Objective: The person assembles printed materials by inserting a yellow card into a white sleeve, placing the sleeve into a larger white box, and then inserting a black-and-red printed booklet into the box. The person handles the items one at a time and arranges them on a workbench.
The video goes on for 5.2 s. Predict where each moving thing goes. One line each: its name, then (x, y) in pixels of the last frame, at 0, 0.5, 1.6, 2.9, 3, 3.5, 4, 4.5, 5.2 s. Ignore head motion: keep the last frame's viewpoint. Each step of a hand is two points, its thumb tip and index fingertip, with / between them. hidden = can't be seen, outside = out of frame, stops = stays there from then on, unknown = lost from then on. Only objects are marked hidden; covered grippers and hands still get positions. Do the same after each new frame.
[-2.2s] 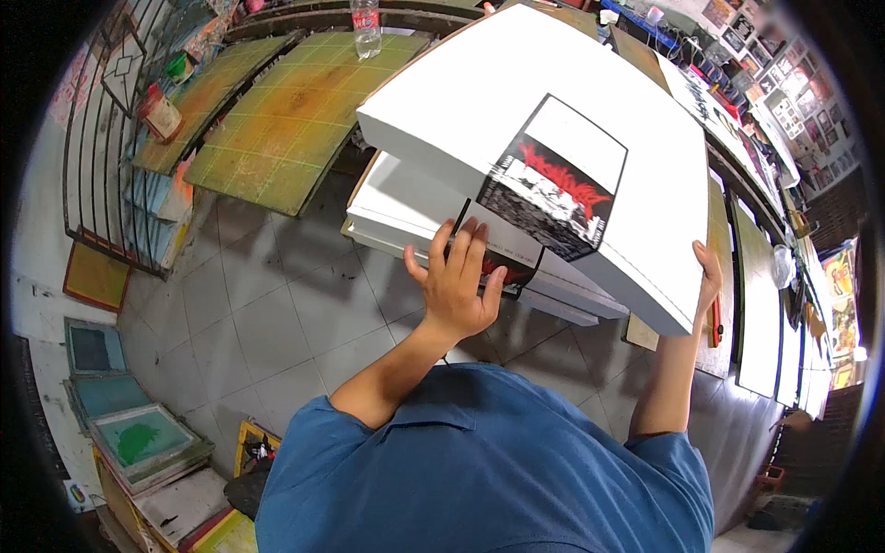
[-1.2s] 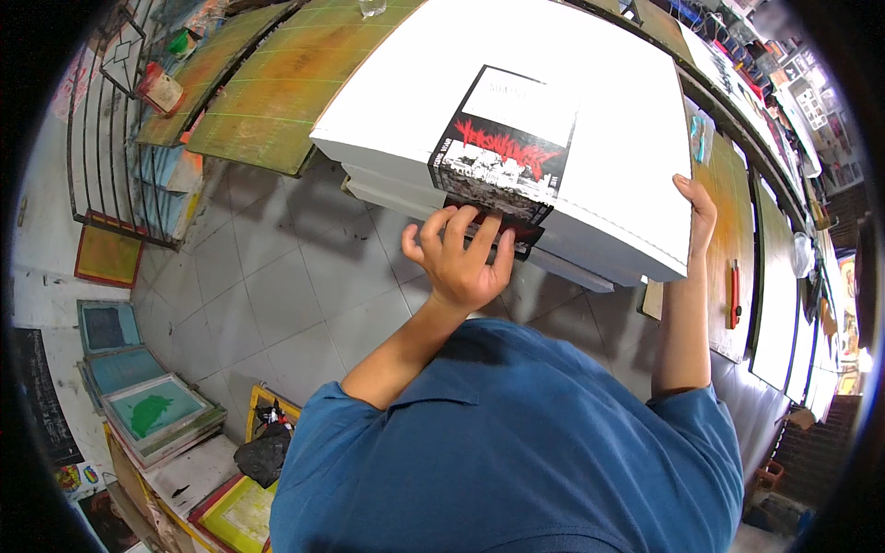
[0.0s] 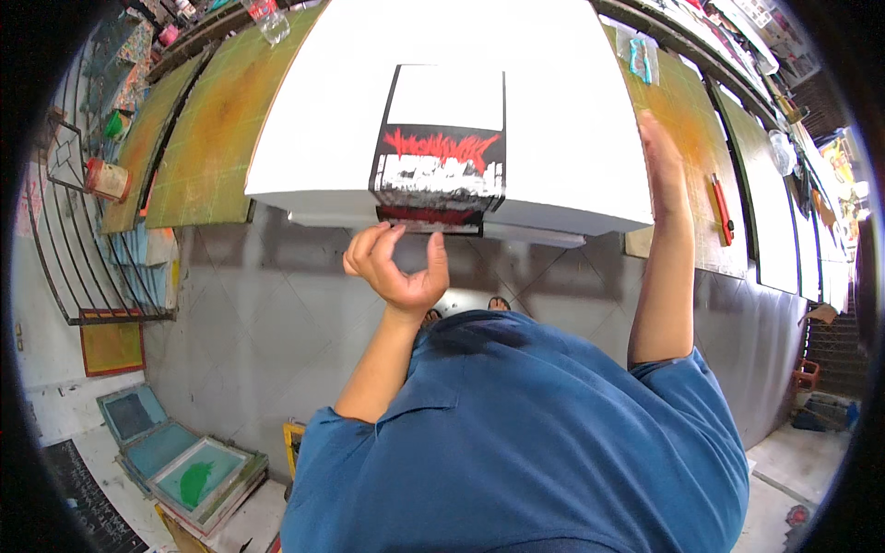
white cardboard box with black-and-red label: (449, 111) (477, 59) (477, 59) (477, 59) (477, 59) (477, 59) (477, 59) (477, 59) hidden
red utility knife: (722, 209) (722, 209) (722, 209) (717, 174) (710, 153) (679, 84) (711, 101) (711, 101) hidden
left hand: (431, 234)/(402, 226) (396, 238)/(422, 235) (483, 257)/(471, 248) (714, 201)/(705, 189) (708, 181)/(700, 170) (678, 94)/(674, 79) (779, 214)/(781, 193) (769, 362)/(767, 348) (784, 389)/(784, 379)
right hand: (643, 123)/(614, 127) (610, 238)/(594, 234) (600, 257)/(588, 248) (751, 368)/(749, 360) (759, 352)/(756, 344) (773, 317)/(770, 313) (772, 364)/(770, 360) (761, 435)/(759, 432) (770, 452)/(768, 450)

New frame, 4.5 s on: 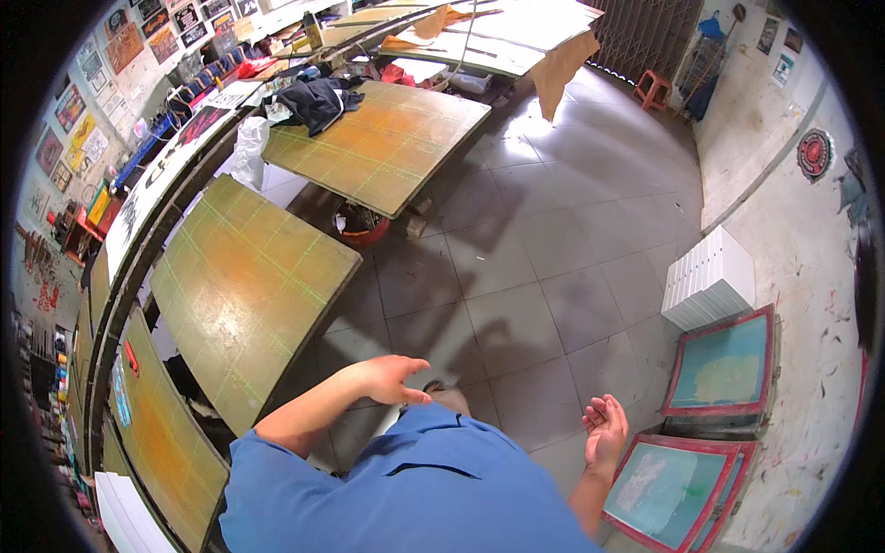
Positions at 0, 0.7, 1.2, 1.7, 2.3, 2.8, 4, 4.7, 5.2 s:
left hand: (427, 401)/(427, 364) (606, 237)/(595, 222) (661, 206)/(645, 198) (612, 169)/(588, 170) (610, 117)/(596, 116) (621, 80)/(617, 79) (566, 17)/(558, 12) stops
right hand: (611, 401)/(607, 394) (701, 295)/(696, 294) (734, 258)/(731, 260) (672, 150)/(668, 153) (669, 130)/(667, 134) (662, 86)/(659, 87) (608, 27)/(606, 28) (581, 11)/(578, 11) (577, 15)/(574, 15)

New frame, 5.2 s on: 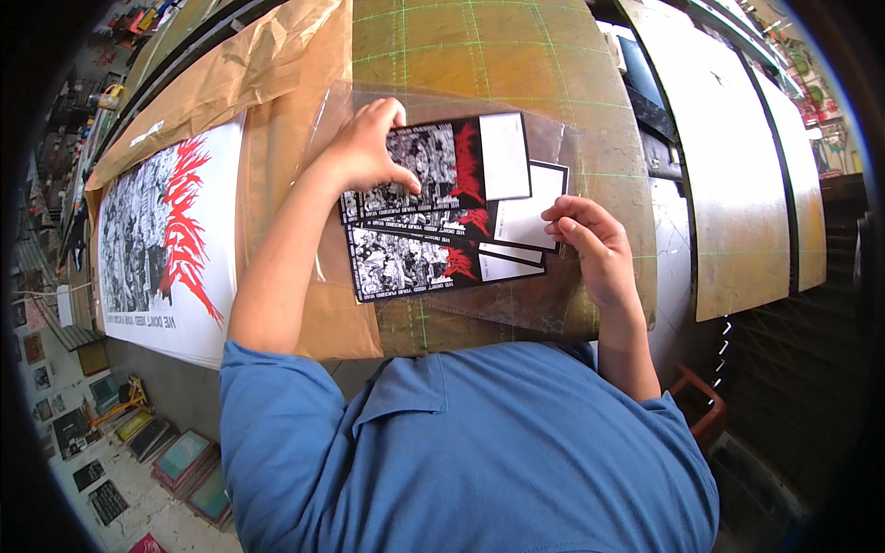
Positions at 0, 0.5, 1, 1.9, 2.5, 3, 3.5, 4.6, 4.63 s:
long black-and-red printed card with white panel: (442, 163) (513, 145) (609, 135) (653, 204) (652, 203) (638, 203) (622, 204) (614, 209) (614, 210)
stack of long black-and-red printed cards: (449, 249) (449, 249) (449, 249) (466, 231) (461, 237) (474, 289) (460, 287) stops
small black-and-red printed card: hidden (409, 146) (325, 155) (383, 119) stops
left hand: (411, 181)/(393, 126) (376, 162)/(385, 138) (303, 183)/(305, 160) (456, 260)/(465, 161) (459, 263)/(476, 169) (475, 297)/(461, 244) (455, 287)/(444, 225) (474, 312)/(442, 240) (473, 310)/(441, 239)
right hand: (566, 220)/(555, 202) (525, 235)/(520, 199) (649, 154)/(628, 137) (690, 235)/(674, 204) (689, 236)/(673, 206) (681, 231)/(667, 204) (665, 227)/(647, 204) (661, 225)/(639, 204) (662, 223)/(639, 202)

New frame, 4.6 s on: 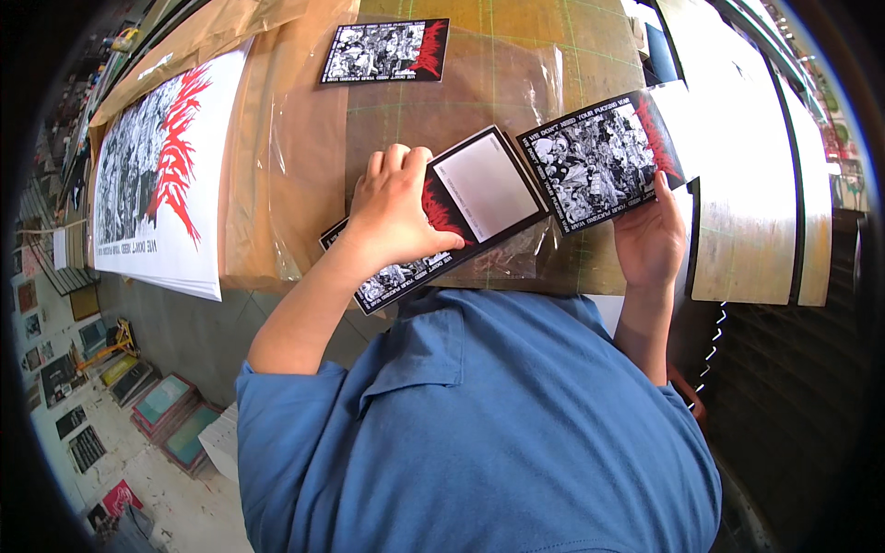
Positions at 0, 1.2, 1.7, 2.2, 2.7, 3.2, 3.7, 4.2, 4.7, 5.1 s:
long black-and-red printed card with white panel: (615, 156) (596, 168) (444, 246) (427, 266) (370, 105) (399, 95) (407, 105) (491, 107) (644, 185) (606, 168)
stack of long black-and-red printed cards: (440, 218) (447, 230) (427, 236) (406, 271) (340, 114) (372, 102) (385, 112) (476, 113) (643, 193) (603, 176)
small black-and-red printed card: (384, 51) (384, 51) (384, 51) (384, 51) (384, 51) (384, 51) (384, 51) (384, 51) (400, 40) (396, 86)
left hand: (452, 240)/(426, 160) (478, 229)/(444, 160) (446, 226)/(447, 177) (410, 234)/(431, 195) (318, 122)/(322, 79) (343, 124)/(332, 82) (296, 147)/(303, 116) (422, 155)/(433, 132) (419, 69)/(391, 14) (412, 98)/(364, 64)
right hand: (666, 176)/(643, 151) (626, 195)/(620, 174) (467, 275)/(473, 286) (455, 291)/(455, 270) (406, 130)/(417, 78) (463, 115)/(452, 76) (469, 123)/(455, 74) (499, 168)/(525, 124) (627, 228)/(658, 195) (601, 212)/(629, 170)

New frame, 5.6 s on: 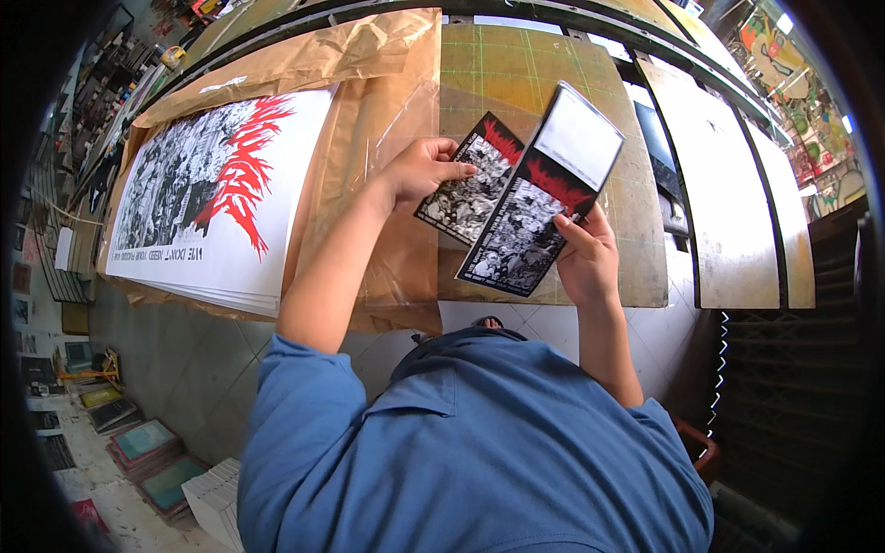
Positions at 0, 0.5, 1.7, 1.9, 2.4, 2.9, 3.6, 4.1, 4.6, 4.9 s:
long black-and-red printed card with white panel: (543, 194) (515, 190) (669, 256) (671, 256) (677, 262) (669, 206) (579, 103) (625, 181) (673, 207) (690, 210)
stack of long black-and-red printed cards: (543, 194) (515, 190) (669, 256) (671, 256) (677, 262) (669, 206) (574, 107) (622, 182) (670, 207) (687, 210)
clear plastic sleeve: (477, 187) (477, 187) (483, 196) (495, 186) (498, 186) (492, 172) (484, 188) (480, 187) (490, 176) (510, 156)
left hand: (472, 173)/(473, 164) (486, 204)/(499, 198) (388, 204)/(371, 197) (400, 150)/(393, 146) (415, 144)/(391, 125) (432, 108)/(422, 104) (401, 124)/(393, 120) (392, 144)/(383, 140) (404, 102)/(402, 99) (438, 47)/(434, 45)
right hand: (559, 216)/(564, 184) (526, 215)/(532, 189) (678, 274)/(683, 255) (681, 275)/(685, 254) (686, 280)/(689, 261) (678, 237)/(677, 208) (605, 109)/(590, 94) (646, 190)/(636, 168) (688, 227)/(681, 203) (703, 231)/(697, 208)

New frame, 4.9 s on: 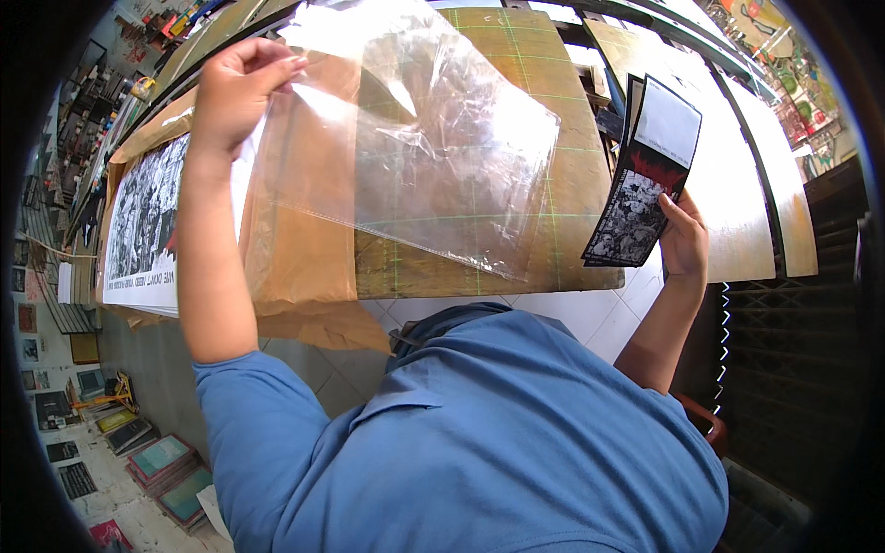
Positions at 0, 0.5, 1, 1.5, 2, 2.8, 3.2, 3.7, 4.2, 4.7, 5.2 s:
long black-and-red printed card with white panel: (647, 173) (409, 29) (108, 208) (162, 436) (171, 396) (154, 446) (153, 461) (151, 473) (162, 485) (161, 478) (173, 484)
stack of long black-and-red printed cards: (643, 173) (401, 35) (110, 213) (164, 438) (172, 398) (155, 446) (153, 461) (152, 473) (163, 485) (162, 478) (173, 484)
clear plastic sleeve: (408, 145) (299, 117) (133, 411) (193, 512) (206, 485) (216, 527) (207, 531) (229, 538) (233, 517) stops
left hand: (297, 60)/(295, 59) (136, 48)/(133, 49) (54, 393)/(48, 387) (179, 533)/(179, 528) (197, 509)/(198, 507) (224, 542)/(225, 541) (212, 537)/(211, 536) (235, 549)/(233, 547) (225, 497)/(226, 496) (218, 495)/(222, 492) (219, 502)/(221, 494)
right hand: (664, 195)/(657, 169) (448, 37)/outside (131, 189)/(113, 183) (161, 428)/(157, 428) (171, 392)/(169, 391) (152, 442)/(152, 442) (149, 457)/(150, 458) (147, 470)/(148, 471) (157, 483)/(160, 484) (156, 476)/(159, 477) (169, 482)/(172, 484)

